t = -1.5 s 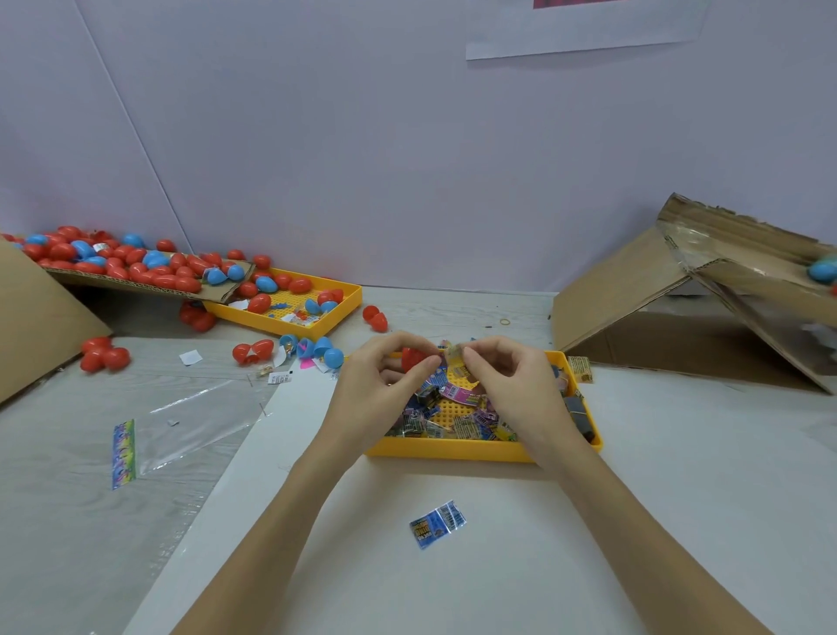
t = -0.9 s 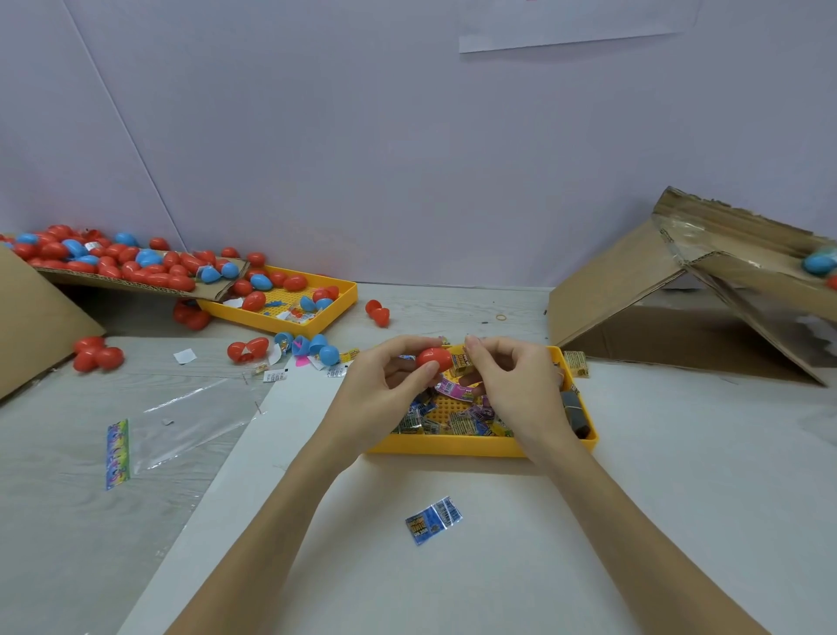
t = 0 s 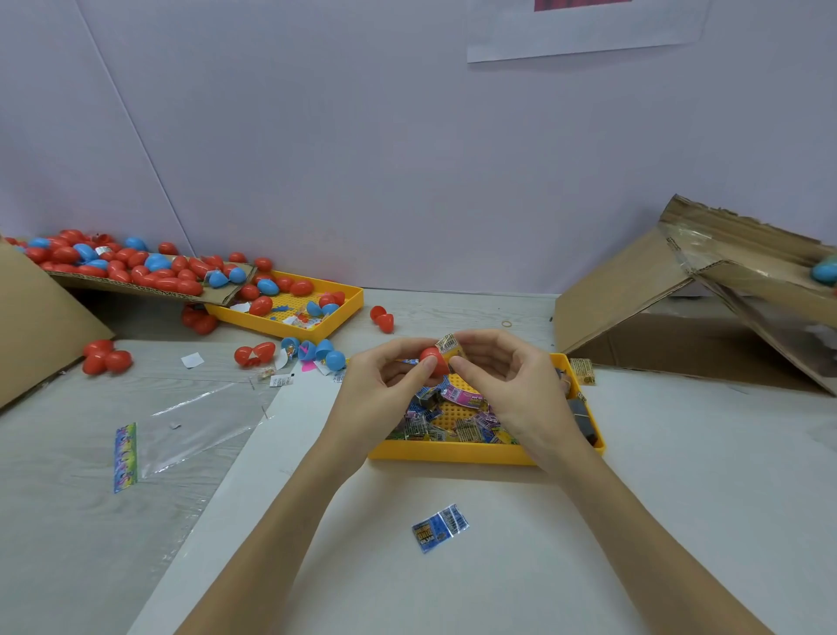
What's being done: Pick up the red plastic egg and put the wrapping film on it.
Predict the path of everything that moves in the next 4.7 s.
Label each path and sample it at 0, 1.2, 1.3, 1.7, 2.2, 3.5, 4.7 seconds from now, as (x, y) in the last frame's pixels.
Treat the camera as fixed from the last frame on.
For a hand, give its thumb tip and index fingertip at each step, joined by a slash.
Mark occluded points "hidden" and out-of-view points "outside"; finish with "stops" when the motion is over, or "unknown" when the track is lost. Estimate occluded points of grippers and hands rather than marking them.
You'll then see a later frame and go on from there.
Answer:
red plastic egg: (433, 363) (440, 343) (440, 342) (443, 346) (435, 349) hidden hidden
left hand: (434, 358)/(436, 336) (449, 355)/(446, 310) (447, 356)/(445, 311) (448, 358)/(451, 320) (431, 343)/(441, 319) (335, 289)/(335, 290) (338, 284)/(329, 278)
right hand: (453, 361)/(456, 335) (452, 335)/(421, 346) (452, 336)/(421, 346) (456, 334)/(426, 346) (454, 328)/(417, 341) (483, 361)/(468, 384) (483, 361)/(466, 379)

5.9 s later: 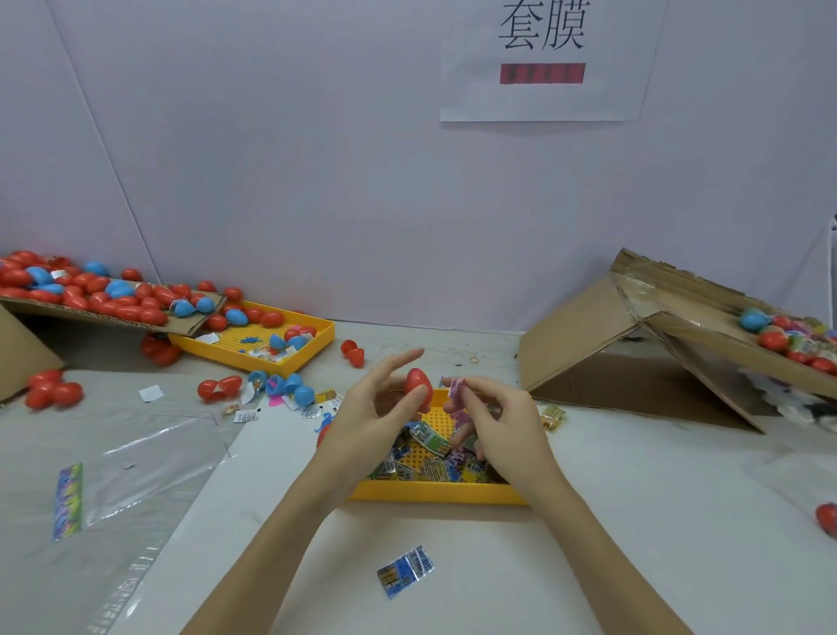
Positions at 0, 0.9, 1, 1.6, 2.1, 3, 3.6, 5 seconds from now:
red plastic egg: (418, 388) (404, 411) (406, 418) (442, 412) (440, 411) (430, 398) (429, 396) (441, 388)
pink wrapping film: (456, 391) (436, 398) (433, 401) (464, 389) (460, 393) (444, 396) (446, 386) (446, 393)
left hand: (426, 386)/(423, 349) (430, 403)/(432, 399) (434, 413)/(434, 404) (456, 426)/(438, 399) (452, 422)/(440, 394) (435, 401)/(429, 365) (432, 395)/(428, 377) (432, 388)/(439, 360)
right hand: (465, 387)/(444, 381) (449, 388)/(444, 377) (433, 408)/(432, 389) (465, 382)/(458, 388) (460, 400)/(462, 395) (454, 388)/(445, 390) (449, 393)/(450, 383) (447, 379)/(431, 386)

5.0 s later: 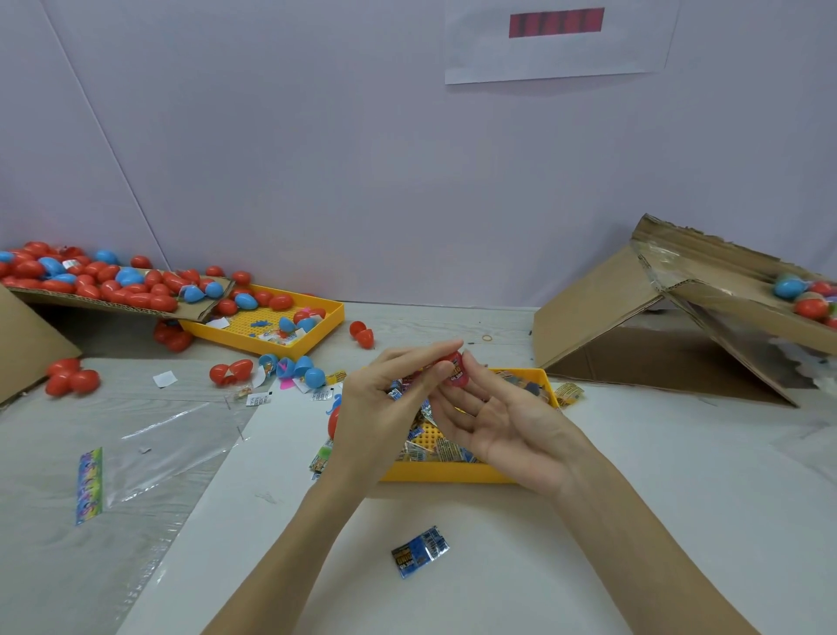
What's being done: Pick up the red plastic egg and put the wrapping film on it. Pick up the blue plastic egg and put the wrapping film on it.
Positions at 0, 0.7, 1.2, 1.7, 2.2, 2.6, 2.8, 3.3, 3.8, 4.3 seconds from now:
red plastic egg: (451, 367) (440, 368) (430, 384) (773, 283) hidden hidden hidden hidden hidden hidden
pink wrapping film: (456, 372) (441, 368) (432, 384) (773, 283) hidden hidden hidden hidden hidden hidden
blue plastic egg: (246, 301) (246, 301) (246, 301) (246, 301) (246, 301) (269, 297) (280, 295) (307, 291) (421, 373) (418, 369)
green wrapping film: (443, 420) (443, 420) (443, 420) (443, 420) (443, 420) (443, 420) (443, 420) (443, 420) (441, 414) (449, 394)
left hand: (442, 368)/(448, 337) (451, 380)/(444, 345) (444, 392)/(445, 351) (416, 357)/(418, 348) (327, 336)/(321, 334) (261, 292)/(246, 295) (267, 296)/(247, 284) (316, 297)/(306, 277) (441, 385)/(444, 352) (401, 359)/(421, 345)
right hand: (457, 357)/(441, 365) (450, 366)/(422, 367) (435, 375)/(425, 379) (585, 265)/(531, 279) (450, 376)/(439, 399) (439, 381)/(424, 401) (439, 381)/(424, 401) (446, 383)/(435, 402) (438, 415)/(448, 409) (453, 380)/(450, 399)

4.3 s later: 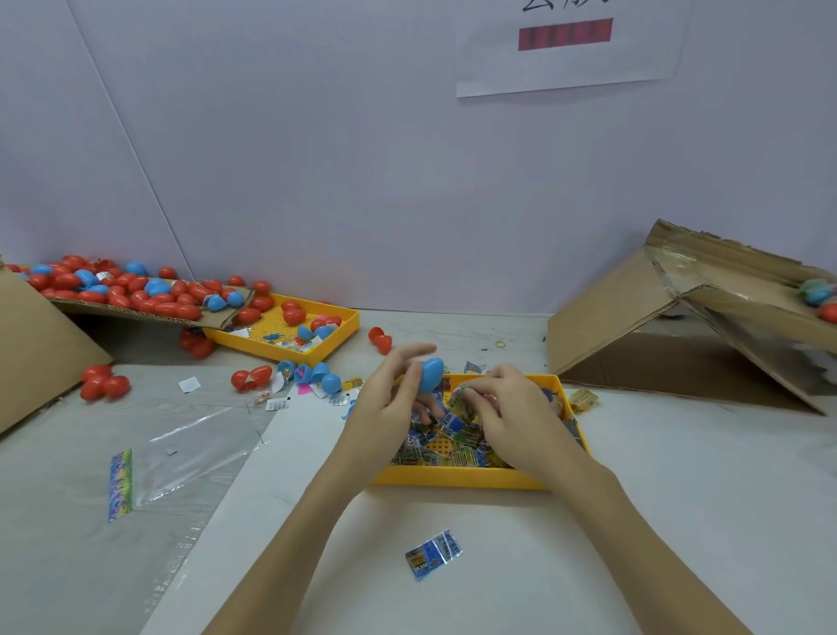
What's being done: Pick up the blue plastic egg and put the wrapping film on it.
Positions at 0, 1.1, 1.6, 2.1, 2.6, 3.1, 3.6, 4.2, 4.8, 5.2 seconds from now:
blue plastic egg: (430, 374) (416, 399) (421, 392) (444, 383) (441, 389) (440, 388) (438, 373) (443, 365) stops
green wrapping film: (462, 399) (451, 396) (465, 385) (468, 387) (459, 384) (455, 375) stops
left hand: (414, 365)/(434, 351) (446, 386)/(445, 391) (447, 380)/(452, 378) (446, 384)/(441, 369) (448, 389)/(440, 361) (450, 388)/(437, 373) (443, 377)/(438, 355) (442, 374)/(442, 338) (433, 363)/(435, 338) (433, 365)/(443, 340)
right hand: (465, 385)/(463, 404) (463, 376)/(454, 377) (471, 382)/(470, 379) (471, 372)/(470, 387) (461, 385)/(460, 380) (463, 388)/(459, 369) (456, 383)/(457, 361) (457, 369)/(448, 359) (466, 355)/(456, 350) (461, 356)/(453, 350)

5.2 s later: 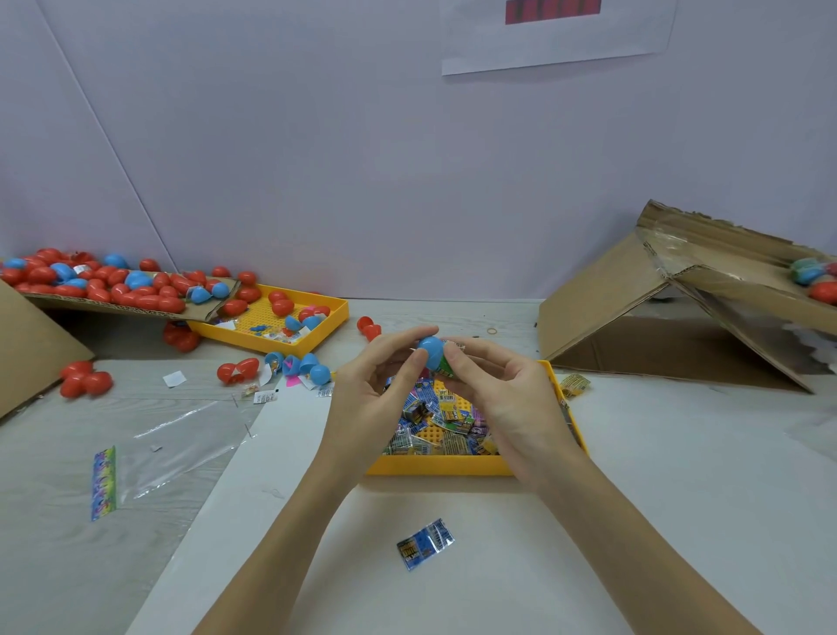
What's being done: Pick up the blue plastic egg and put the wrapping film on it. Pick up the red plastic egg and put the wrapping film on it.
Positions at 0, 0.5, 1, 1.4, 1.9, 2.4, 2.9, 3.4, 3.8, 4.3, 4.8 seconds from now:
blue plastic egg: (432, 352) (431, 350) (433, 355) (426, 350) (427, 351) (431, 345) (437, 365) (439, 372) (714, 213) hidden hidden
green wrapping film: (446, 360) (445, 362) (449, 365) (446, 348) (447, 352) (441, 369) (439, 366) (437, 371) (719, 212) hidden hidden
left hand: (422, 353)/(431, 327) (421, 350)/(433, 326) (424, 355)/(434, 326) (418, 350)/(423, 323) (417, 352)/(422, 323) (435, 357)/(437, 321) (425, 352)/(432, 330) (405, 340)/(428, 334) (358, 326)/(397, 342) (351, 357)/(359, 346) (287, 295)/(278, 293)
right hand: (449, 343)/(442, 337) (451, 345)/(442, 338) (456, 345)/(446, 338) (440, 355)/(436, 335) (438, 357)/(433, 340) (443, 348)/(424, 350) (437, 350)/(418, 357) (444, 364)/(423, 381) (654, 229)/(594, 224) (472, 358)/(453, 379) (472, 356)/(450, 382)

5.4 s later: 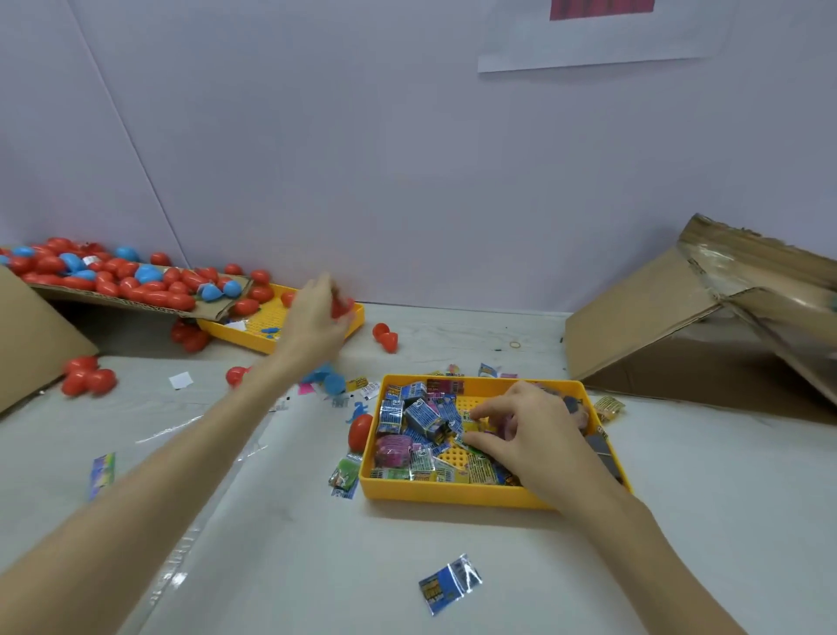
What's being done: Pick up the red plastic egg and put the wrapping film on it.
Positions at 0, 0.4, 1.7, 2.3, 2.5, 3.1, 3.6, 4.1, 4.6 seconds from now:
red plastic egg: (339, 305) (464, 388) (469, 402) (458, 395) (458, 393) (456, 379) (455, 375) (471, 379) (477, 380)
yellow wrapping film: hidden hidden (488, 398) (474, 382) (478, 382) (475, 370) (474, 373) (488, 390) (484, 397)
left hand: (351, 313)/(342, 307) (480, 387)/(471, 371) (463, 385)/(471, 382) (465, 392)/(469, 366) (465, 399)/(466, 361) (462, 383)/(461, 362) (460, 379)/(461, 354) (480, 397)/(473, 341) (482, 390)/(479, 346)
right hand: (461, 427)/(465, 413) (473, 401)/(464, 397) (497, 379)/(487, 386) (483, 395)/(482, 386) (484, 398)/(484, 379) (486, 382)/(483, 359) (479, 385)/(478, 364) (502, 357)/(467, 370) (486, 367)/(443, 378)

